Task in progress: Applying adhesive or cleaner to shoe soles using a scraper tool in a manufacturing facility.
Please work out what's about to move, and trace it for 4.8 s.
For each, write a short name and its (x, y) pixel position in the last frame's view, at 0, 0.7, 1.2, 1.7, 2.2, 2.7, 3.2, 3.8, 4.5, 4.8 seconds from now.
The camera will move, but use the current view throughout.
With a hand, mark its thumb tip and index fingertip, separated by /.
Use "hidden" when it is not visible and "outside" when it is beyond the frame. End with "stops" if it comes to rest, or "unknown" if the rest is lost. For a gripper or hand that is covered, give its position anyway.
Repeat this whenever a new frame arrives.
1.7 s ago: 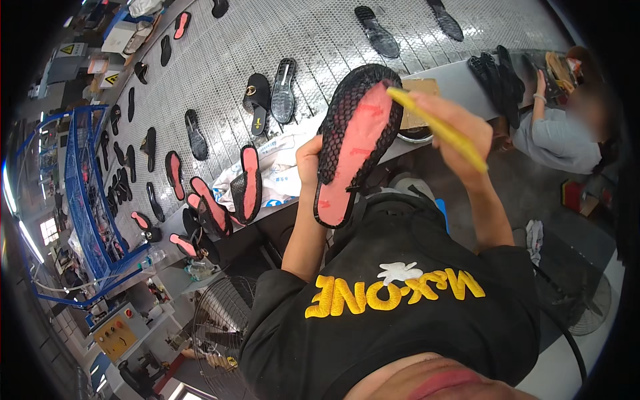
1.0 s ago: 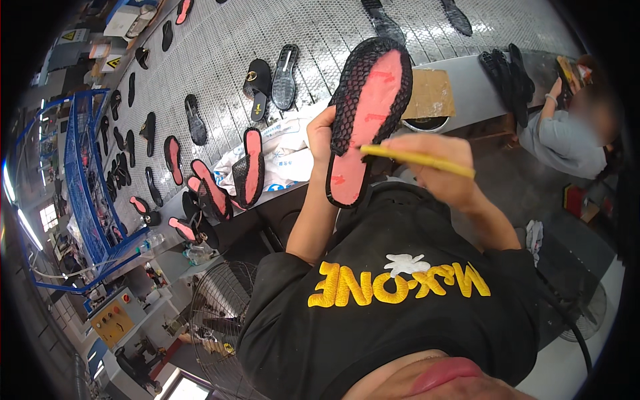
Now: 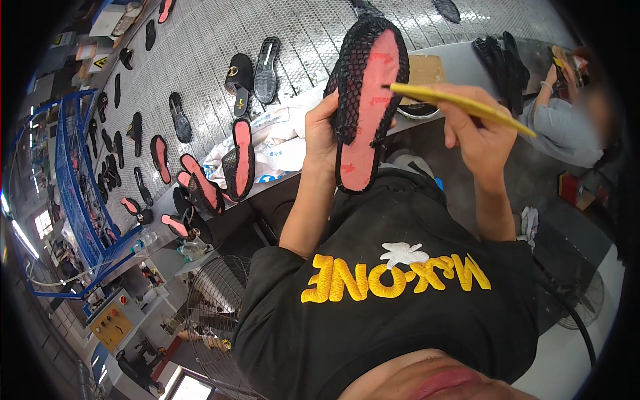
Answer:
yellow scraper brush: (460, 104) (449, 122) (497, 75) (428, 133) (472, 136) (482, 130) (495, 127) (456, 102) (438, 106) (427, 109)
black mesh sandal with pink sole: (368, 102) (387, 83) (410, 80) (412, 64) (313, 21) (313, 28) (281, 46) stops
black mesh sandal with pink sole: (239, 160) (239, 160) (239, 160) (239, 160) (239, 160) (239, 160) (239, 160) (251, 159) (237, 136) (280, 135)
left hand: (342, 92)/(370, 81) (346, 85)/(364, 76) (355, 94)/(374, 87) (361, 86)/(375, 76) (294, 35)/(300, 32) (300, 43)/(301, 47) (308, 43)/(309, 44) (244, 149)/(244, 155) (250, 163)/(250, 141) (287, 145)/(294, 122)
right hand: (448, 101)/(441, 88) (445, 122)/(430, 97) (484, 65)/(478, 49) (428, 128)/(411, 112) (463, 129)/(459, 120) (476, 128)/(474, 120) (482, 125)/(480, 119) (447, 105)/(443, 99) (438, 110)/(433, 105) (427, 113)/(424, 110)

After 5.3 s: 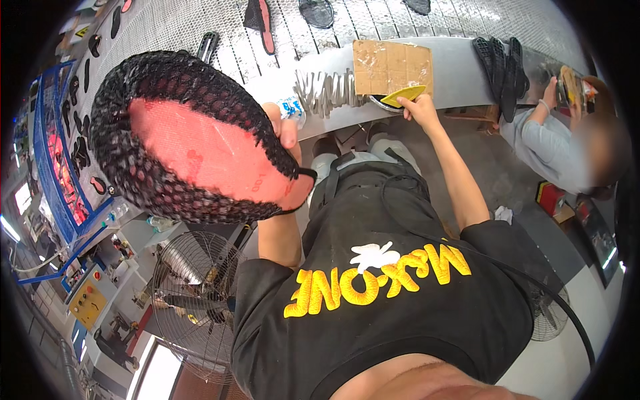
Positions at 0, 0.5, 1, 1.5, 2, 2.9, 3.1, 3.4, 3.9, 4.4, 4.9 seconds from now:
yellow scraper brush: (402, 96) (468, 94) (408, 161) (421, 129) (430, 149) (541, 79) (562, 82) (541, 76) (524, 85) (402, 104) (397, 100)
black mesh sandal with pink sole: (200, 145) (290, 86) (337, 111) (340, 107) (364, 101) (330, 107) (430, 142) (475, 203) (376, 141) (304, 121) (299, 125)
left hand: (223, 139)/(243, 134) (244, 101)/(283, 77) (303, 99)/(328, 87) (315, 78)/(345, 73) (326, 88)/(354, 81) (342, 96)/(387, 85) (408, 132)/(421, 132) (388, 111)/(406, 143) (318, 78)/(378, 86) (252, 92)/(301, 81) (251, 96)/(296, 83)
right hand: (399, 99)/(401, 103) (462, 90)/(458, 87) (409, 131)/(388, 109) (403, 130)/(383, 114) (439, 127)/(426, 94) (558, 103)/(511, 35) (566, 100)/(503, 30) (567, 98)/(493, 57) (519, 80)/(494, 67) (401, 106)/(399, 101) (395, 102)/(397, 106)

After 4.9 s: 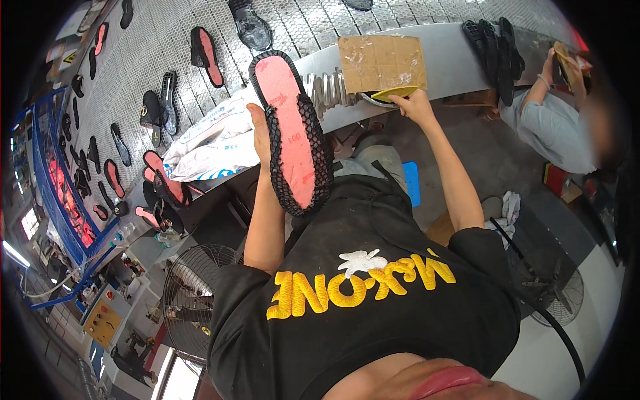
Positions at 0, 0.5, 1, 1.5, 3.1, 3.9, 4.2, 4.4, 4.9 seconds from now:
yellow scraper brush: (394, 94) (404, 88) (374, 142) (366, 190) (309, 150) (299, 209) (284, 215) (297, 142) (308, 95)
black mesh sandal with pink sole: (292, 132) (289, 132) (278, 158) (270, 179) (259, 114) (232, 141) (250, 104) (247, 107) (244, 113)
left hand: (240, 106)/(287, 88) (246, 93)/(294, 84) (265, 73)/(322, 98) (274, 79)/(330, 106) (248, 38)/(283, 53) (234, 60)/(265, 64) (232, 40)/(269, 45) (227, 42)/(266, 47) (232, 41)/(279, 55)
right hand: (392, 96)/(395, 101) (408, 88)/(408, 91) (372, 131)/(348, 116) (354, 193)/(336, 173) (301, 159)/(292, 146) (299, 199)/(279, 192) (280, 201)/(262, 193) (286, 145)/(279, 139) (300, 89)/(286, 83)

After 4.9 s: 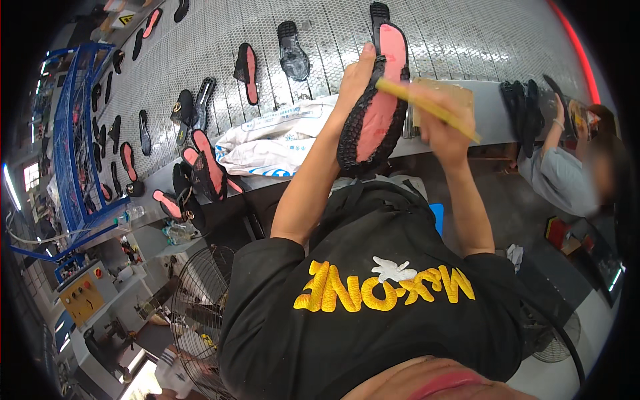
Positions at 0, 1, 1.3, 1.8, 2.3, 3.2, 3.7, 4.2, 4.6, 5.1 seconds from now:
yellow scraper brush: (428, 108) (397, 148) (423, 152) (473, 161) (450, 133) (465, 113) (454, 142) (444, 133) (443, 133) (500, 137)
black mesh sandal with pink sole: (378, 103) (364, 105) (351, 71) (341, 42) (308, 50) stops
black mesh sandal with pink sole: (210, 164) (210, 164) (210, 164) (210, 164) (210, 164) (154, 203) (226, 179) (294, 150) (365, 139) (377, 105)
left hand: (368, 45)/(394, 73) (388, 86)/(404, 68) (337, 37)/(354, 53) (330, 28)/(330, 38) (229, 89)/(229, 90) (155, 210)/(154, 198) (256, 163)/(259, 151) (337, 166)/(347, 149) (366, 196)/(384, 171) (333, 106)/(373, 98)
right hand: (422, 102)/(414, 94) (386, 153)/(372, 137) (411, 148)/(403, 132) (465, 157)/(461, 149) (445, 135)/(439, 131) (463, 117)/(460, 111) (454, 144)/(452, 140) (443, 138)/(442, 138) (442, 136)/(441, 141) (499, 143)/(496, 140)

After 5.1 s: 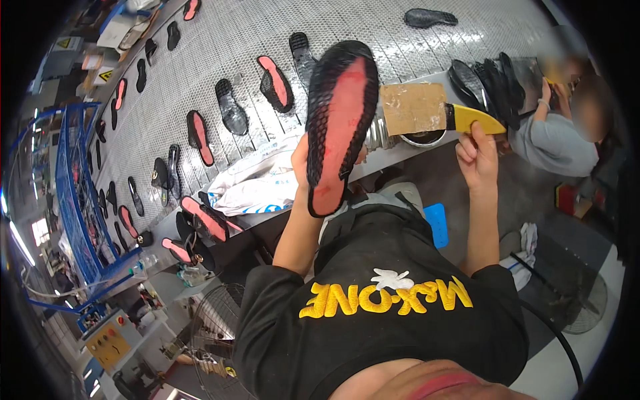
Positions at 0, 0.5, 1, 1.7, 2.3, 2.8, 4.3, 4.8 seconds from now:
yellow scraper brush: (473, 120) (448, 129) (430, 183) (413, 168) (468, 115) (436, 159) (424, 147) (463, 144)
black mesh sandal with pink sole: (340, 125) (352, 152) (352, 167) (361, 154) (370, 155) (362, 151) (375, 137) (376, 139)
left hand: (300, 137)/(335, 119) (332, 140)/(351, 134) (355, 161)/(362, 142) (368, 148)/(373, 131) (367, 155)/(368, 138) (369, 160)/(365, 137) (386, 147)/(377, 127) (379, 147)/(375, 127)
right hand: (473, 127)/(470, 125) (446, 125)/(437, 111) (433, 179)/(421, 164) (409, 162)/(400, 151) (466, 116)/(461, 121) (442, 156)/(441, 138) (424, 143)/(418, 133) (456, 140)/(456, 119)

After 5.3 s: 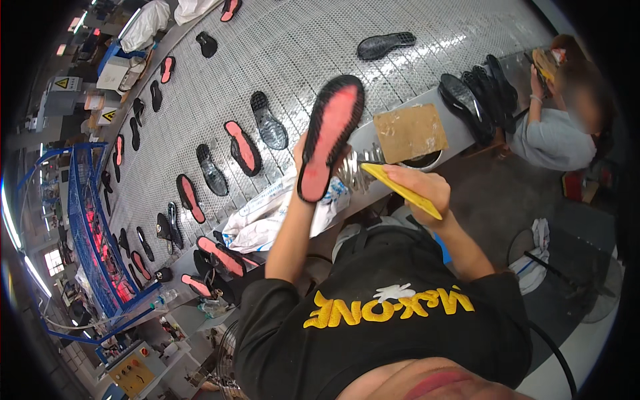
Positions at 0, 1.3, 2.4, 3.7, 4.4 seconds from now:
yellow scraper brush: (402, 190) (422, 142) (436, 154) (418, 156) (431, 144)
black mesh sandal with pink sole: (330, 136) (279, 116) (279, 116) hidden hidden
black mesh sandal with pink sole: (221, 257) (219, 263) (213, 290) (254, 199) (268, 173)
left hand: (322, 131)/(333, 125) (209, 232)/(208, 230) (219, 297)/(215, 288) (267, 229)/(286, 216) (250, 222)/(263, 175)
right hand: (408, 182)/(400, 168) (421, 147)/(417, 142) (433, 157)/(431, 155) (418, 158)/(421, 162) (439, 143)/(439, 146)

